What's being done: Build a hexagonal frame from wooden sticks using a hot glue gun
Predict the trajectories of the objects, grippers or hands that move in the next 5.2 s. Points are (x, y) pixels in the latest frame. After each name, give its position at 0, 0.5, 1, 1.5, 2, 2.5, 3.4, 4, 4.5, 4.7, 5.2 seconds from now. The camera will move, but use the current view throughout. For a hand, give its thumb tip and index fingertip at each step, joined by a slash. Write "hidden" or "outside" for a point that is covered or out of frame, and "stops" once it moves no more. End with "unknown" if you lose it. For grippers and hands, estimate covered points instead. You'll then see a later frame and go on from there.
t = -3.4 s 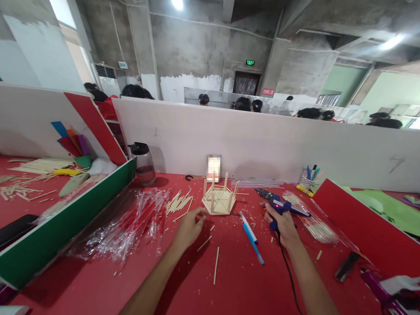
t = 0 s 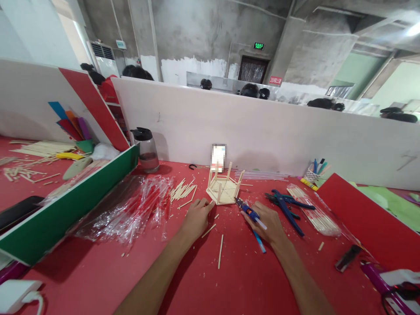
blue hot glue gun: (249, 211) (249, 211) (249, 210) (270, 204) (271, 183) (260, 182) stops
wooden stick: (211, 203) (212, 203) (211, 203) (216, 207) (221, 211) (223, 212) hidden hidden hidden hidden hidden
left hand: (204, 214)/(215, 206) (204, 214)/(215, 205) (203, 214)/(215, 205) (202, 212)/(211, 210) (215, 216)/(217, 218) (214, 214)/(219, 215) (208, 209)/(215, 202) (209, 213)/(215, 201) stops
right hand: (245, 212)/(250, 218) (244, 213)/(250, 218) (244, 211)/(249, 217) (265, 216)/(262, 209) (270, 194)/(275, 193) (262, 187)/(263, 185) (230, 216)/(225, 197) stops

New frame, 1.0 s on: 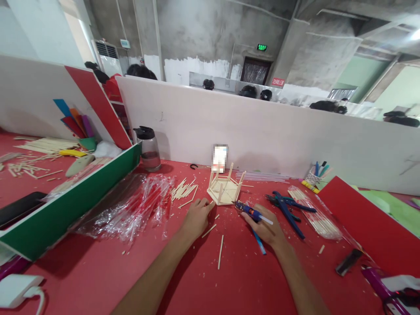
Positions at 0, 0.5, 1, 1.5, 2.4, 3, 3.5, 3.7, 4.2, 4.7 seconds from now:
blue hot glue gun: (250, 212) (271, 205) (272, 185) (261, 184) stops
wooden stick: (212, 203) (217, 207) (222, 212) (224, 212) hidden hidden hidden hidden hidden hidden
left hand: (203, 214)/(216, 206) (203, 212)/(212, 210) (216, 216)/(218, 219) (215, 214)/(220, 216) (209, 210)/(216, 202) (210, 213)/(216, 202) stops
right hand: (245, 212)/(249, 218) (266, 218)/(263, 211) (271, 195)/(276, 195) (263, 189)/(265, 186) (231, 217)/(226, 198) stops

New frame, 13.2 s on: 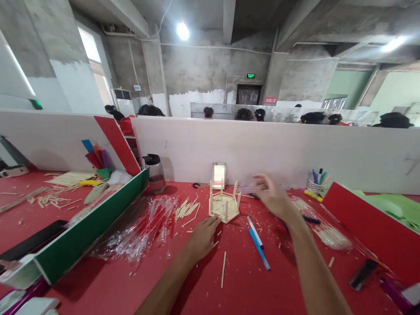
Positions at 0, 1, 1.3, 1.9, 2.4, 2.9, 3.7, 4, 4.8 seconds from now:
right hand: (246, 190)/(246, 182) (246, 206)/(238, 205) (245, 223)/(228, 213) (244, 225)/(227, 214) (245, 227)/(226, 213) (246, 226)/(227, 213) (258, 220)/(238, 213) (246, 225)/(227, 212) (247, 223)/(230, 215)

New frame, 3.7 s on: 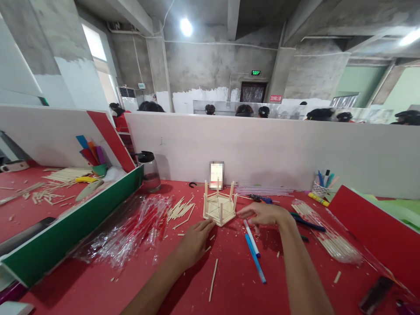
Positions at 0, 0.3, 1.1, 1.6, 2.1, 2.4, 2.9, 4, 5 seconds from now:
left hand: (208, 242)/(217, 224) (208, 242)/(218, 224) (208, 242)/(218, 223) (208, 244)/(218, 226) (208, 243)/(219, 228) (209, 244)/(220, 240) (204, 236)/(207, 239) (209, 231)/(212, 233) (197, 208)/(195, 213)
right hand: (255, 225)/(234, 216) (242, 230)/(223, 215) (243, 228)/(225, 218) (236, 198)/(234, 194) (234, 196)/(232, 197) (238, 194)/(235, 195) (240, 194)/(236, 191) (240, 197)/(239, 191) (240, 201)/(240, 198)

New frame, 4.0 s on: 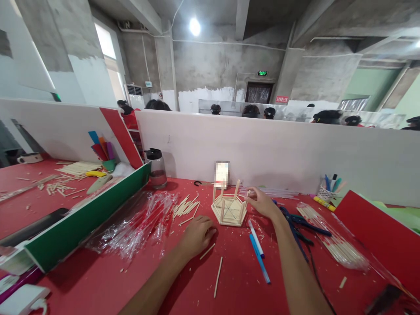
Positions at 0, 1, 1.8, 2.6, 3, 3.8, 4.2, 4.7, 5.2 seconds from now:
wooden stick: hidden (195, 199) (217, 218) (181, 204) hidden hidden hidden hidden hidden
left hand: (213, 229)/(216, 232) (203, 206)/(200, 211) (218, 220)/(219, 222) (177, 207)/(179, 208) (180, 206)/(183, 207) (208, 207)/(208, 210) (188, 193)/(193, 193) unknown

